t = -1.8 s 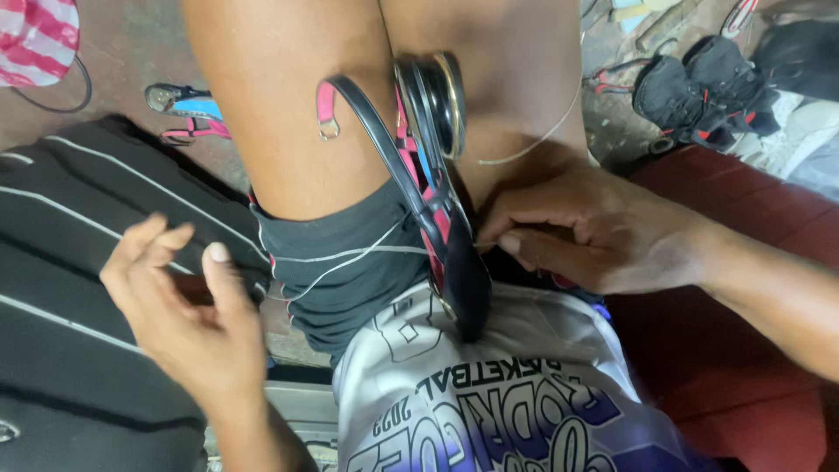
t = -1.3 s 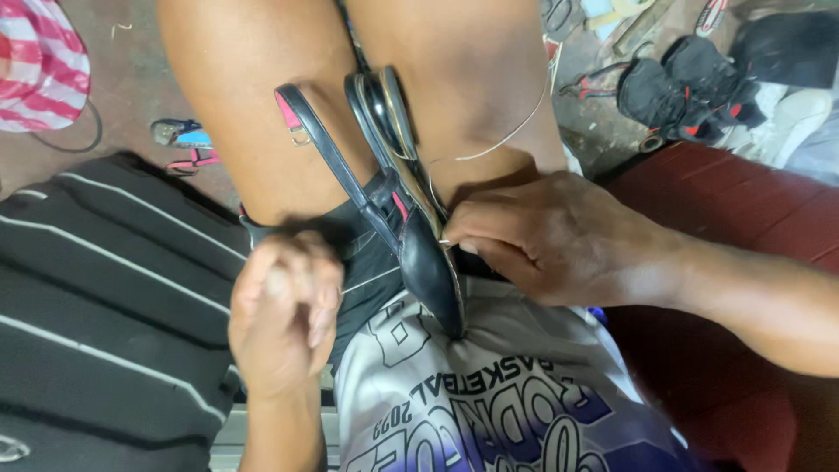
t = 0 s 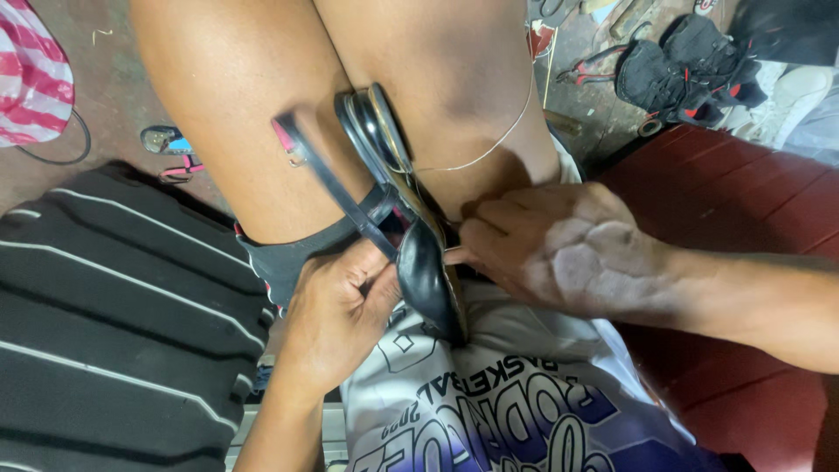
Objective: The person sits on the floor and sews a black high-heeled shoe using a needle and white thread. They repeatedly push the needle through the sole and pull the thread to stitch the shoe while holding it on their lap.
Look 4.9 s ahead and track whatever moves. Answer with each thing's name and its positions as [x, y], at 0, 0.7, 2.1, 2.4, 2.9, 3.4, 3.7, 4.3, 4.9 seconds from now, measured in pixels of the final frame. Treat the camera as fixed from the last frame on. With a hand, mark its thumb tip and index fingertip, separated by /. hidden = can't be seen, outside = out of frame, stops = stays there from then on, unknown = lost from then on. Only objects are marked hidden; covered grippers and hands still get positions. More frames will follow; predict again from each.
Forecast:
wooden-handled stitching needle: [455, 250] hidden [531, 258] hidden hidden hidden [508, 256] [493, 249] [477, 256]
white thread: [492, 148] [473, 228] [467, 286] [438, 267] [469, 178] [471, 150] [470, 165] [348, 297] [315, 280]
left hand: [401, 265]/[414, 240] [437, 282]/[371, 241] [443, 300]/[429, 202] [458, 305]/[389, 166] [456, 298]/[391, 161] [391, 284]/[364, 225] [399, 267]/[402, 241] [269, 297]/[301, 302] [213, 277]/[193, 312]
right hand: [470, 262]/[494, 251] [525, 220]/[583, 230] [494, 302]/[504, 291] [492, 228]/[479, 231] [501, 254]/[469, 229] [497, 264]/[464, 218] [448, 310]/[443, 207] [435, 302]/[430, 206] [425, 298]/[419, 207]

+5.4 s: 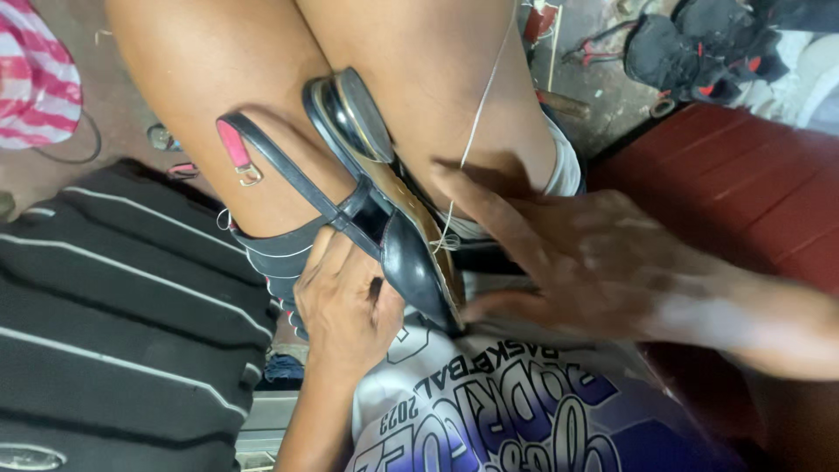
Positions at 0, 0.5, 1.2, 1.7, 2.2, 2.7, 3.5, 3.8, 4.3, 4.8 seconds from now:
black heeled shoe with pink-lined strap: [389, 203] [389, 199] [393, 205] [392, 199] [387, 215] [381, 218] [407, 208] [411, 204] [420, 198] [420, 195]
wooden-handled stitching needle: hidden hidden [472, 172] [451, 177] [432, 232] [415, 279] [451, 244] [457, 232] [458, 225] hidden
white thread: [465, 157] [492, 155] [501, 129] [495, 120] [471, 155] [471, 155] [471, 155] [471, 155] [471, 155] [490, 146]
left hand: [397, 269]/[388, 263] [377, 256]/[358, 286] [394, 270]/[397, 252] [412, 259]/[391, 234] [369, 266]/[369, 245] [368, 273]/[370, 250] [385, 269]/[391, 236] [413, 264]/[400, 237] [418, 264]/[414, 237] [417, 260]/[417, 230]
right hand: [470, 318]/[453, 167] [448, 288]/[470, 244] [455, 199]/[475, 232] [460, 192]/[452, 229] [503, 251]/[461, 241] [468, 284]/[421, 265] [505, 256]/[454, 232] [519, 251]/[453, 225] [500, 244]/[461, 221] [491, 237]/[460, 232]

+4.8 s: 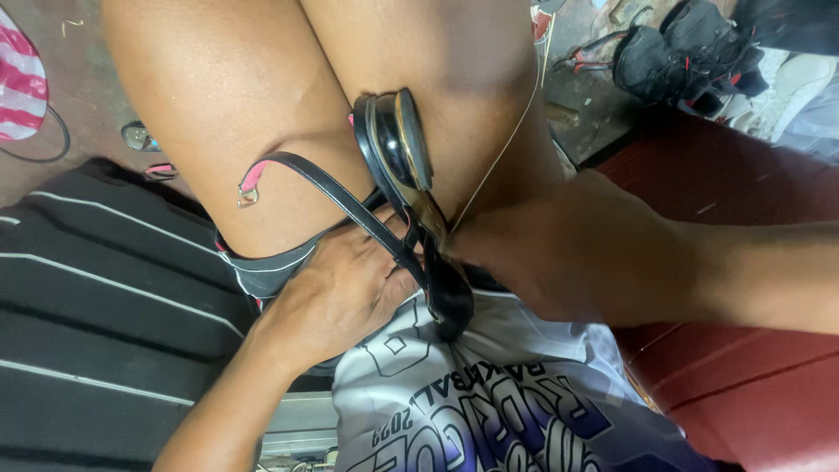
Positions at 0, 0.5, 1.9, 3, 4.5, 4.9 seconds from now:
black heeled shoe with pink-lined strap: [422, 216] [420, 218] [421, 271] [424, 253] [417, 259] [417, 259]
white thread: [493, 165] [499, 163] [323, 297] [473, 170] [453, 246] [439, 282]
left hand: [415, 280]/[416, 249] [412, 280]/[415, 251] [207, 314]/[180, 307] [391, 283]/[396, 257] [445, 311]/[336, 278] [410, 292]/[407, 287]
right hand: [493, 262]/[462, 255] [476, 268]/[460, 258] [487, 273]/[458, 265] [478, 274]/[458, 260] [500, 255]/[552, 240] [444, 341]/[447, 267]

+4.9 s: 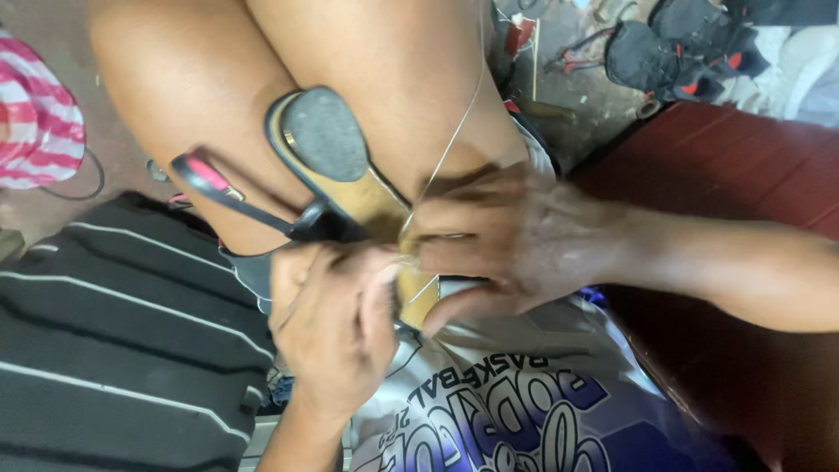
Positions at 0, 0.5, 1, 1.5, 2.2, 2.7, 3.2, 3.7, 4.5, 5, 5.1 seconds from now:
black heeled shoe with pink-lined strap: [367, 207] [369, 206] [372, 208] [377, 206] [385, 214] [376, 212] [382, 208] [380, 198] [378, 189] [382, 192] [379, 201]
wooden-handled stitching needle: hidden [497, 244] hidden hidden [460, 242] [446, 244] hidden hidden [436, 166] [472, 147] [480, 143]
white thread: [422, 256] [410, 277] [447, 195] [449, 185] [449, 215] [313, 272] [469, 181] [472, 156] [490, 114] [426, 220] [440, 185]
left hand: [390, 261]/[385, 253] [420, 286]/[383, 198] [440, 289]/[362, 176] [438, 279]/[345, 168] [394, 265]/[379, 263] [251, 261]/[235, 278] [386, 261]/[378, 251] [374, 266]/[361, 267] [401, 259]/[386, 242] [389, 236]/[371, 218] [379, 247]/[369, 232]
right hand: [424, 305]/[428, 241] [437, 289]/[448, 273] [573, 154]/[569, 151] [484, 238]/[440, 208] [405, 298]/[400, 191] [394, 292]/[388, 188] [452, 304]/[432, 178] [432, 268]/[444, 241] [405, 195]/[441, 207] [461, 176]/[441, 201] [483, 175]/[454, 181]

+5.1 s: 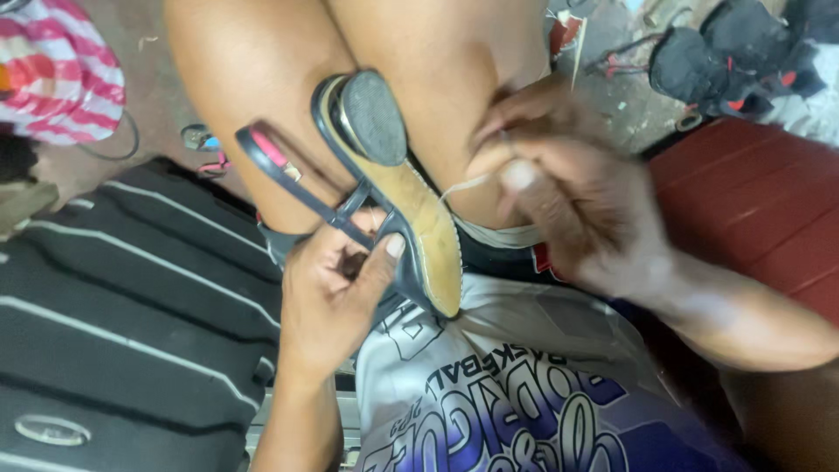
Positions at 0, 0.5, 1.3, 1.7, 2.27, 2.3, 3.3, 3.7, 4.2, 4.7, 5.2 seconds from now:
black heeled shoe with pink-lined strap: [400, 197] [387, 216] [394, 211] [395, 213] [397, 209] [397, 209] [416, 201] [421, 189] [427, 189] [428, 188] [424, 182]
wooden-handled stitching needle: [509, 144] [515, 176] [523, 215] [422, 246] [425, 248] [425, 248] [455, 227] hidden hidden hidden hidden
white thread: [465, 185] [462, 152] [449, 228] [527, 151] [527, 151] [527, 151] [527, 151] [527, 151] [527, 151] [540, 137] [531, 138]
left hand: [396, 242]/[386, 227] [375, 264]/[378, 241] [375, 262]/[374, 237] [382, 260]/[380, 237] [388, 261]/[383, 237] [389, 260]/[382, 235] [399, 263]/[421, 208] [410, 257]/[409, 213] [406, 241]/[415, 193] [405, 238]/[415, 193] [414, 241]/[409, 197]
right hand: [509, 176]/[479, 181] [524, 248]/[508, 240] [498, 231]/[491, 209] [476, 251]/[431, 235] [480, 250]/[435, 233] [480, 250]/[434, 232] [501, 244]/[455, 220] [511, 228]/[467, 210] [485, 232]/[464, 222] [483, 227]/[458, 222] [454, 220]/[463, 209]

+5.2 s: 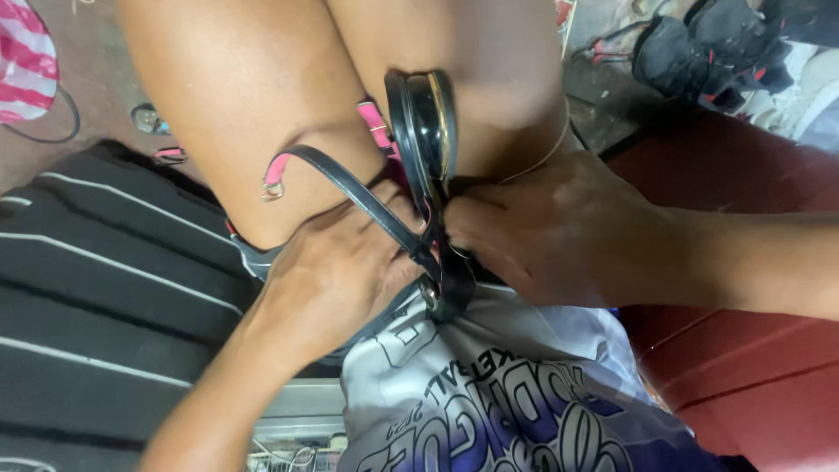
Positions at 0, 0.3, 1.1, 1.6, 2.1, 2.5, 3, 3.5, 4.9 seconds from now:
black heeled shoe with pink-lined strap: [433, 203] [423, 206] [430, 229] [416, 226] [417, 215] [413, 214] [395, 209] [404, 215] [421, 226]
wooden-handled stitching needle: hidden [527, 236] [483, 256] [459, 258] hidden hidden hidden hidden hidden
white thread: [547, 157] [336, 278] [388, 293] [447, 253] [562, 175] [269, 297] [471, 216] [489, 232] [476, 179]
left hand: [418, 263]/[414, 217] [248, 278]/[262, 291] [315, 291]/[342, 291] [390, 262]/[394, 250] [396, 263]/[392, 255] [397, 258]/[401, 244] [442, 281]/[344, 225] [464, 275]/[465, 265] [473, 304]/[415, 200]
right hand: [467, 248]/[478, 237] [510, 275]/[498, 240] [502, 258]/[486, 233] [484, 270]/[488, 262] [462, 286]/[469, 260] [459, 264]/[526, 228] [526, 202]/[573, 182] [504, 287]/[545, 246] [542, 218]/[501, 197]

